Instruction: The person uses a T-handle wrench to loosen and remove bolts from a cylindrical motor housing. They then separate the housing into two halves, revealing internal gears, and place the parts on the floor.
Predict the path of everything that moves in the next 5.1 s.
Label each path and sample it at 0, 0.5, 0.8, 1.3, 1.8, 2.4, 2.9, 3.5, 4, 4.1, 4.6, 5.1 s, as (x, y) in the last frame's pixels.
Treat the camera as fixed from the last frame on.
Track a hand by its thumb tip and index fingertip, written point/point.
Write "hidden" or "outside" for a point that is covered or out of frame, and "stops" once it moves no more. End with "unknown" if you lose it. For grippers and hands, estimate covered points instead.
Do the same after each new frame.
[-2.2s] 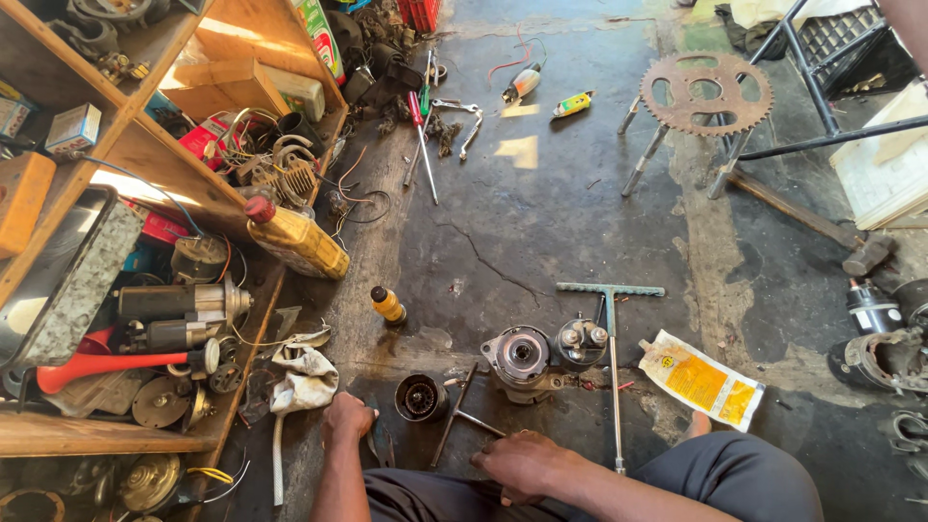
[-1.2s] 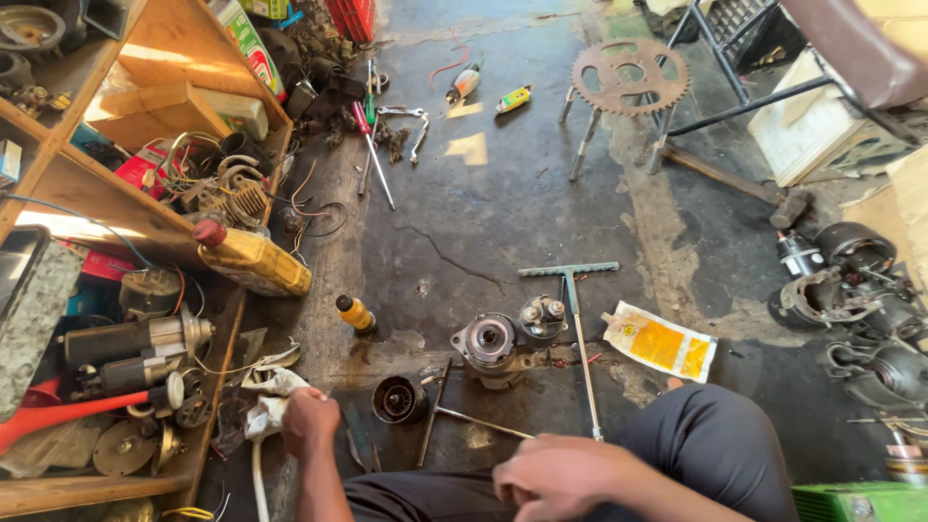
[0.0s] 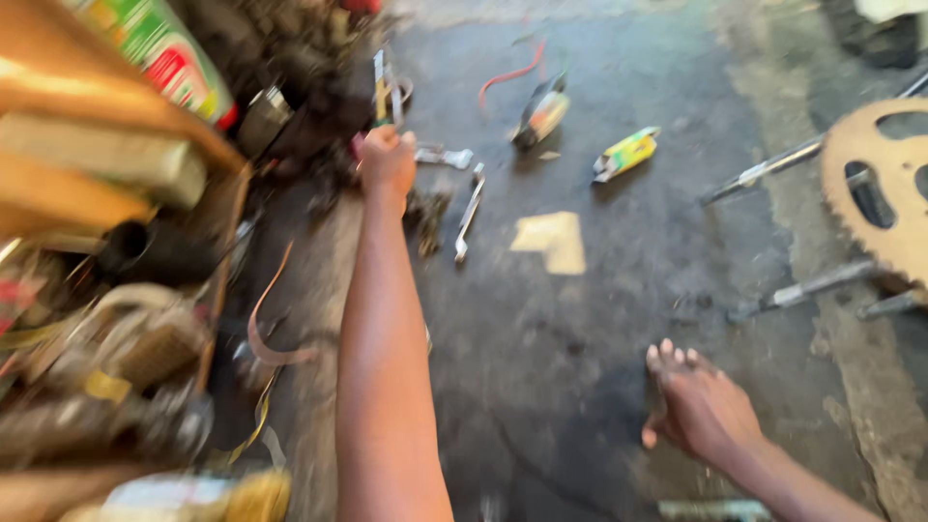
metal pliers: (392, 96) (363, 124) (374, 124) (429, 142) outside outside outside outside outside outside outside outside
green-handled screwdriver: (380, 99) (380, 99) (376, 119) (446, 216) (537, 428) stops
left hand: (410, 135)/(402, 144) (377, 138)/(387, 153) (388, 144)/(393, 154) (379, 192)/(389, 190) outside outside outside outside outside outside outside outside
right hand: (653, 435)/(655, 344) (674, 468)/(658, 374) (673, 461)/(655, 374) (626, 409)/(622, 351) outside unknown

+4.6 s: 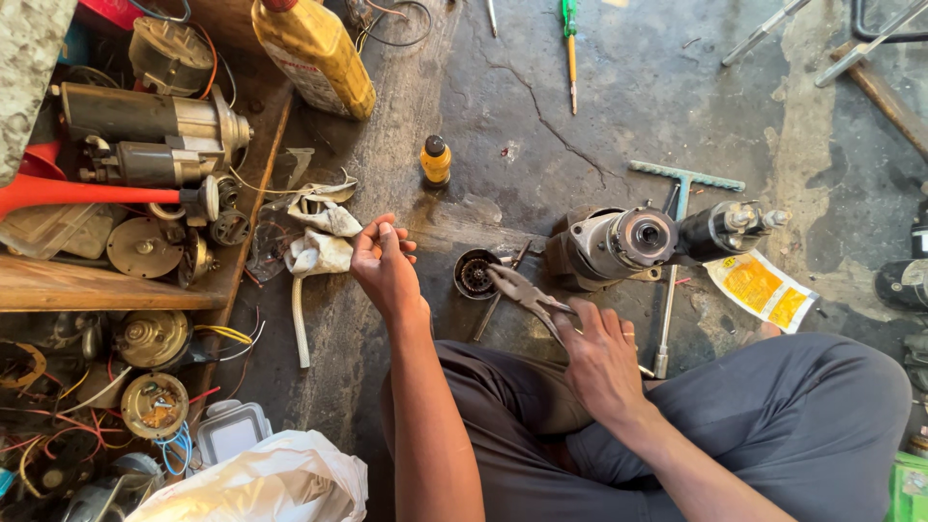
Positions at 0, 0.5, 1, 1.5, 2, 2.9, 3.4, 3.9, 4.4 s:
metal pliers: (529, 297) (509, 227) (520, 231) (515, 249) (540, 264) (563, 189) (534, 189) stops
left hand: (386, 225)/(394, 217) (387, 222)/(396, 214) (390, 219)/(400, 212) (398, 218)/(407, 210) (402, 217)/(411, 211) (403, 226)/(409, 225) (408, 223)/(410, 222) (423, 211)/(422, 211) (418, 203)/(420, 203)
right hand: (581, 354)/(555, 313) (538, 281)/(518, 246) (538, 275)/(511, 258) (529, 288)/(529, 283) (556, 327)/(537, 289) (612, 198)/(584, 187) (589, 196)/(551, 185) (710, 215)/(731, 178) (630, 257)/(650, 167)

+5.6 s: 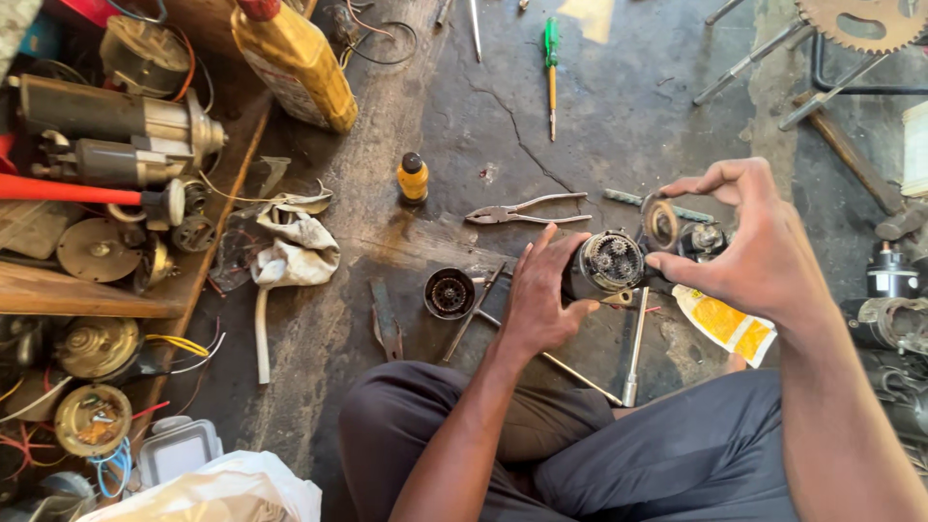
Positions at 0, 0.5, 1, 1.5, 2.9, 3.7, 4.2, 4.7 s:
round metal cover plate: (661, 225) (656, 265) (692, 246) (777, 265) (665, 356) (588, 335) (595, 328) (595, 328)
left hand: (594, 309)/(585, 235) (590, 307)/(598, 235) (601, 314)/(589, 227) (605, 310)/(589, 226) (589, 295)/(584, 212) (598, 304)/(581, 220) (603, 300)/(574, 218) (604, 299)/(571, 217)
right hand: (654, 260)/(705, 179) (649, 303)/(699, 225) (681, 283)/(755, 211) (757, 309)/(847, 245) (691, 373)/(678, 332) (583, 351)/(600, 317) (603, 338)/(633, 297) (661, 301)/(672, 220)

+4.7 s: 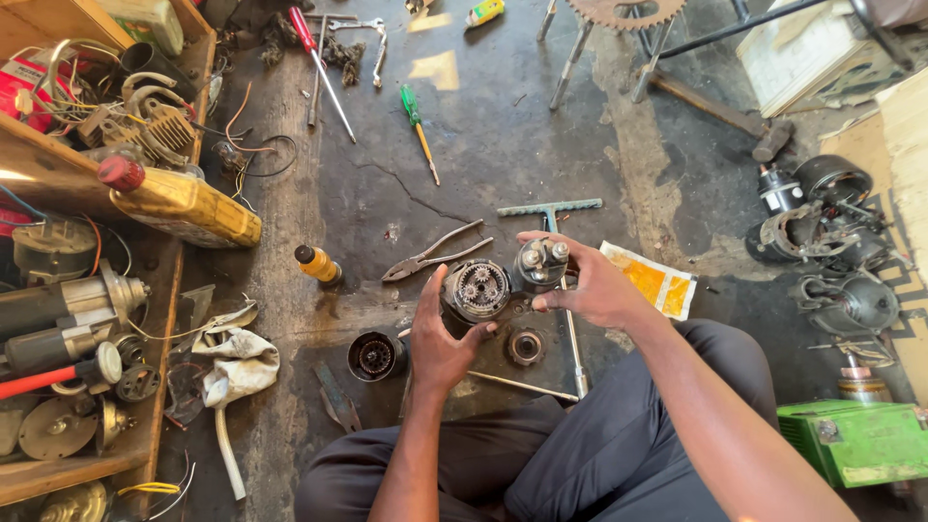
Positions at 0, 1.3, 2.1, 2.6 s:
left hand: (498, 327)/(439, 266) (506, 332)/(450, 266) (473, 365)/(421, 310) (408, 521)/(387, 467)
right hand: (534, 315)/(520, 238) (561, 276)/(547, 238) (581, 281)/(556, 229) (601, 251)/(597, 222)

